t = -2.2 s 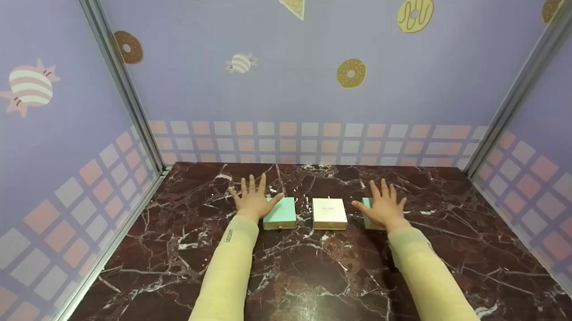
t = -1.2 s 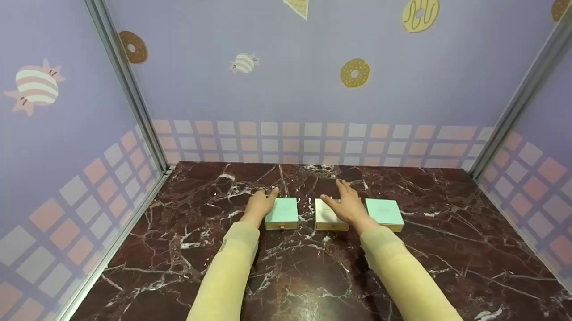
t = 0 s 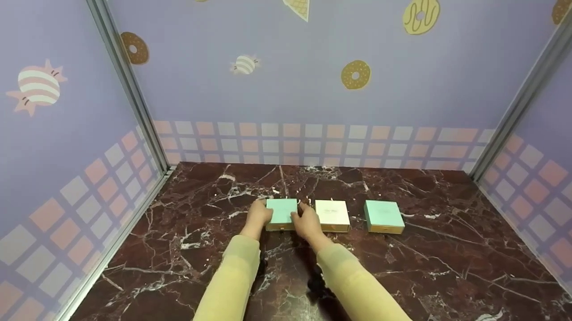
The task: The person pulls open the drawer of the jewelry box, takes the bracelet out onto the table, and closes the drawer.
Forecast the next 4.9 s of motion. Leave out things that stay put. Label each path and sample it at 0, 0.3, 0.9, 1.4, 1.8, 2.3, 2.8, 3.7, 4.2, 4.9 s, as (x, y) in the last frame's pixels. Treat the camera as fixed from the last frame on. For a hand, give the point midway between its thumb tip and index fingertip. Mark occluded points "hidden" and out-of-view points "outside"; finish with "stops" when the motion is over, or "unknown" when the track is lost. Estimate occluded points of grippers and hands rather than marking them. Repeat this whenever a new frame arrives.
mint green jewelry box with drawer: (282, 214) (283, 215) (282, 220) (283, 225) (283, 230) (287, 236) (296, 243) (310, 249) (320, 254) (322, 256)
left hand: (266, 200) (266, 201) (267, 207) (267, 213) (270, 219) (271, 223) (280, 230) (293, 235) (302, 239) (304, 242)
right hand: (294, 203) (293, 206) (293, 210) (293, 215) (295, 220) (297, 226) (306, 235) (321, 242) (331, 247) (332, 249)

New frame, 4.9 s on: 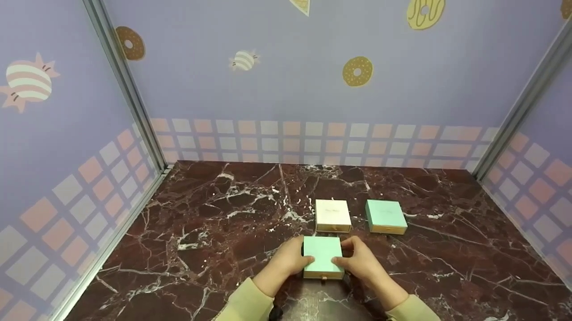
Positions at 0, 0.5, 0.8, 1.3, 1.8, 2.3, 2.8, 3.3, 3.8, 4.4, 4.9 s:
right hand: (333, 250) (331, 245) (328, 243) (327, 242) (342, 255) (334, 262) (334, 254) (334, 248) stops

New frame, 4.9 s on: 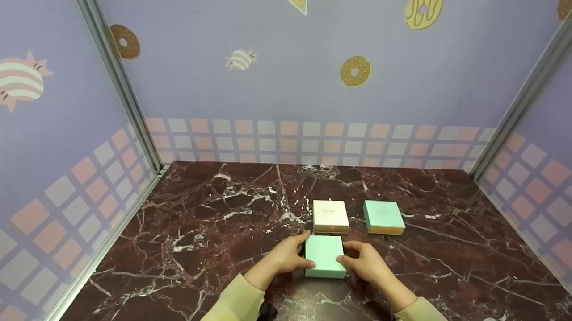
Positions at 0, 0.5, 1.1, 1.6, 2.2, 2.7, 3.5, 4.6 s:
right hand: (335, 247) (335, 248) (335, 247) (342, 248) (340, 253) (341, 254) (343, 254) (350, 255)

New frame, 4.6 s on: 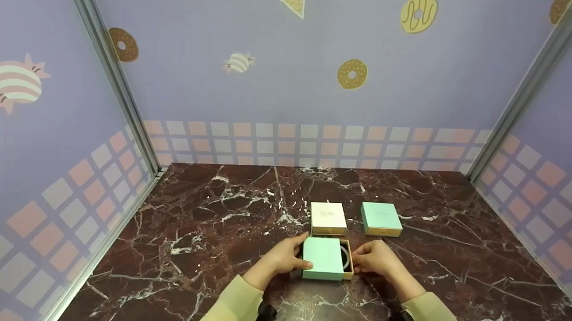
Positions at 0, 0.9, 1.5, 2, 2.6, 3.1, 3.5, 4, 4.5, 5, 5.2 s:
right hand: (347, 257) (353, 257) (356, 257) (360, 258) (364, 258) (366, 258) (367, 258) (368, 258) (363, 237) (353, 240) (353, 243)

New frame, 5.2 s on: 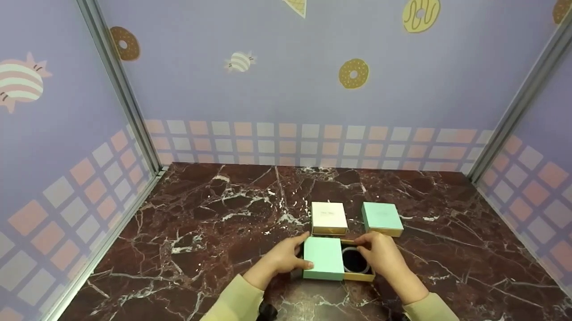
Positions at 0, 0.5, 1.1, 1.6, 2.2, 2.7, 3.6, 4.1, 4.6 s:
pale translucent bangle bracelet: (356, 259) (355, 260) (356, 259) (356, 259) (359, 258) (359, 259) (362, 255) (374, 255) (387, 255)
right hand: (354, 243) (352, 248) (354, 244) (355, 243) (358, 242) (360, 243) (363, 240) (375, 241) (387, 242)

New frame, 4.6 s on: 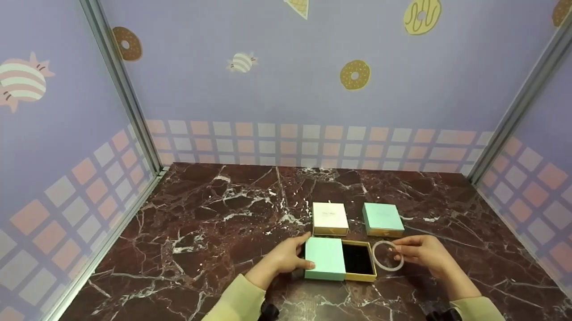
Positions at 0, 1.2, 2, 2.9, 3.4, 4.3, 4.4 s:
pale translucent bangle bracelet: (388, 256) (400, 260) stops
right hand: (388, 243) (401, 249) (405, 248) (405, 250) (406, 251) (406, 248) (407, 246)

